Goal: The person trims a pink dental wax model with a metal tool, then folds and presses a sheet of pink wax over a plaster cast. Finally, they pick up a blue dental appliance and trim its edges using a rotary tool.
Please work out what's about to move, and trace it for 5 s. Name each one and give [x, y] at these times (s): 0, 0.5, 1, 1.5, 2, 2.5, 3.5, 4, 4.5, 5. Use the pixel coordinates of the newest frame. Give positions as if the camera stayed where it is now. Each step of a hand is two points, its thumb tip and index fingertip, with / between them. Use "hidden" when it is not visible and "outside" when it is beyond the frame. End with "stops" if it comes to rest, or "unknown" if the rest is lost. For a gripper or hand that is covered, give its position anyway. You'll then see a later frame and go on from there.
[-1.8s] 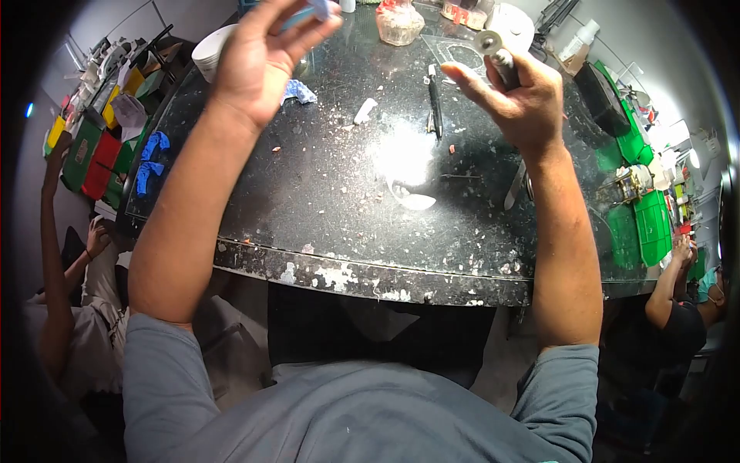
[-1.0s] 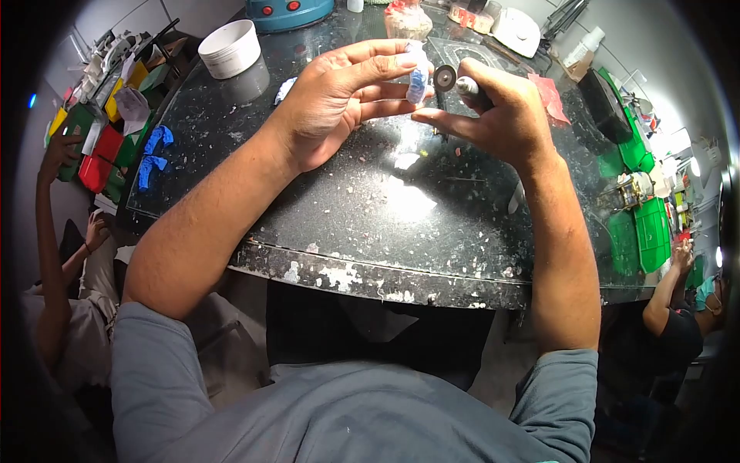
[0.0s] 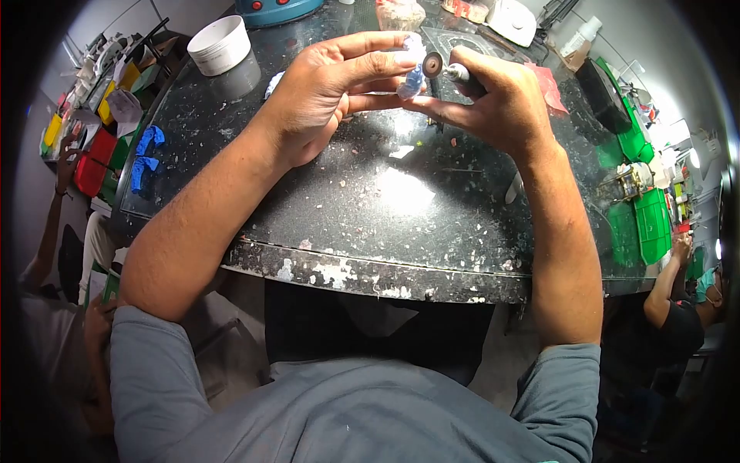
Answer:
blue translucent dental appliance: [413, 72] [411, 70] [414, 71] [414, 72] [411, 72] [409, 73] [408, 72] [396, 64] [401, 66] [403, 73]
left hand: [391, 56]/[407, 41] [390, 51]/[407, 39] [392, 52]/[407, 41] [394, 53]/[410, 43] [391, 51]/[407, 43] [388, 47]/[406, 46] [379, 42]/[404, 46] [370, 34]/[383, 48] [373, 37]/[389, 46] [379, 42]/[394, 53]

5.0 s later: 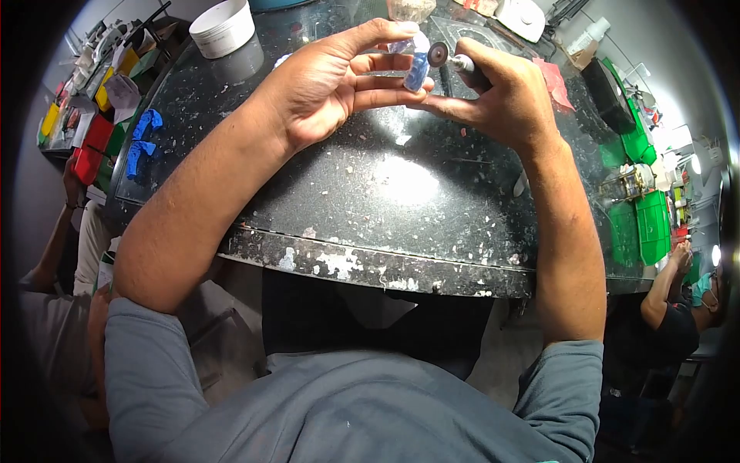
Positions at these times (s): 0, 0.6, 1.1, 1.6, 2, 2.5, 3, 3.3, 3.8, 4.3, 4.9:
blue translucent dental appliance: [417, 58] [416, 57] [415, 57] [409, 48] [408, 43] [395, 57] [401, 74] [402, 76] [404, 73] stops
rotary tool with cutting disc: [467, 67] [465, 70] [464, 73] [463, 73] [476, 66] [469, 73] [453, 78] stops
right hand: [424, 102]/[461, 65] [425, 103]/[460, 69] [423, 103]/[451, 66] [422, 103]/[460, 77] [425, 90]/[459, 57] [414, 103]/[467, 78] [411, 109]/[453, 78] [407, 111]/[454, 82] [413, 106]/[453, 82] [408, 104]/[462, 86] [416, 99]/[451, 79]

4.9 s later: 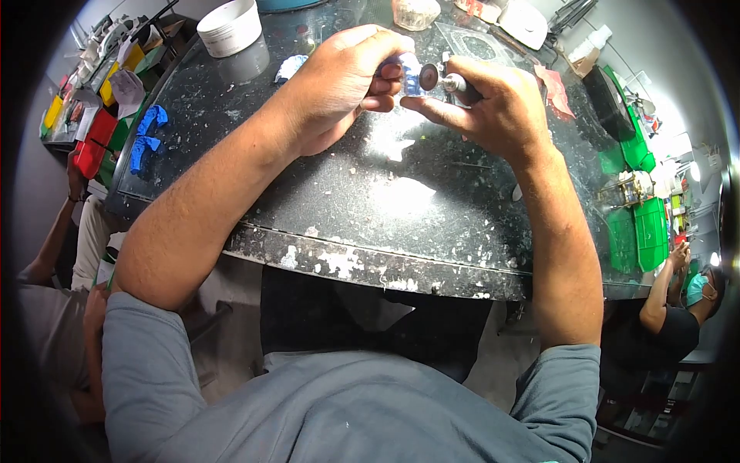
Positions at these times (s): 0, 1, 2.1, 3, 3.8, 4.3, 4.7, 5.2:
blue translucent dental appliance: [410, 73] [408, 68] [411, 65] [401, 62] [418, 69] [439, 49] [442, 73] [446, 59]
rotary tool with cutting disc: [458, 84] [458, 85] [461, 82] [476, 75] [543, 48] [511, 58] [520, 54] [483, 58]
left hand: [401, 36]/[419, 54] [402, 36]/[412, 57] [407, 32]/[404, 56] [399, 33]/[394, 60] [410, 47]/[444, 64] [419, 40]/[436, 38] [424, 52]/[433, 56] [407, 37]/[432, 48]
right hand: [420, 103]/[454, 85] [413, 101]/[463, 90] [414, 97]/[467, 90] [421, 92]/[451, 74] [517, 31]/[514, 18] [454, 56]/[453, 37] [460, 46]/[467, 30] [429, 90]/[465, 59]

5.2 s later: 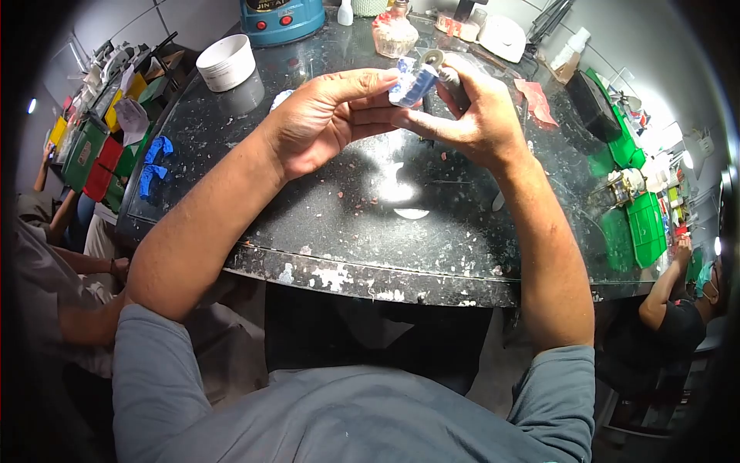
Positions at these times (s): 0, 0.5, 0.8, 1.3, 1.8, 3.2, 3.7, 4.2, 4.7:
rotary tool with cutting disc: [450, 81] [455, 86] [454, 87] [455, 86] [454, 88] [452, 96] [451, 96] [449, 97] [439, 98]
right hand: [402, 116]/[435, 83] [401, 119]/[435, 85] [402, 121]/[436, 88] [402, 123]/[425, 79] [402, 123]/[426, 81] [405, 124]/[442, 104] [404, 123]/[437, 104] stops

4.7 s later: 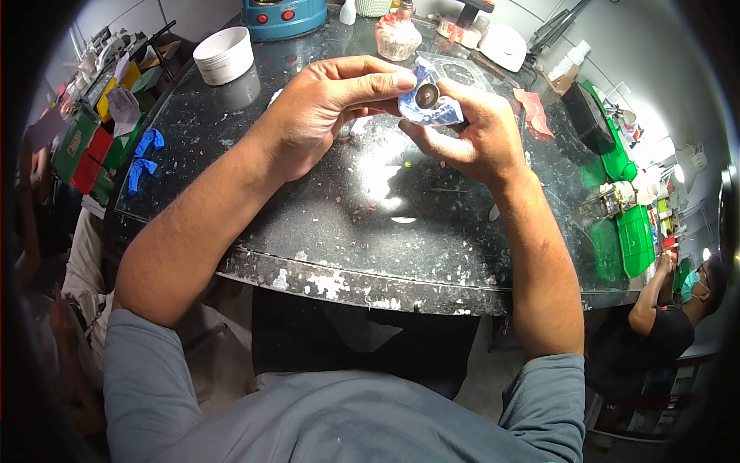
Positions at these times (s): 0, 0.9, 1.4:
blue translucent dental appliance: [422, 108] [418, 84] [416, 59]
rotary tool with cutting disc: [445, 106] [489, 90] [493, 95]
left hand: [394, 75]/[414, 83] [396, 72]/[406, 72] [379, 67]/[399, 69]
right hand: [406, 127]/[441, 117] [427, 90]/[437, 66] [421, 106]/[456, 74]

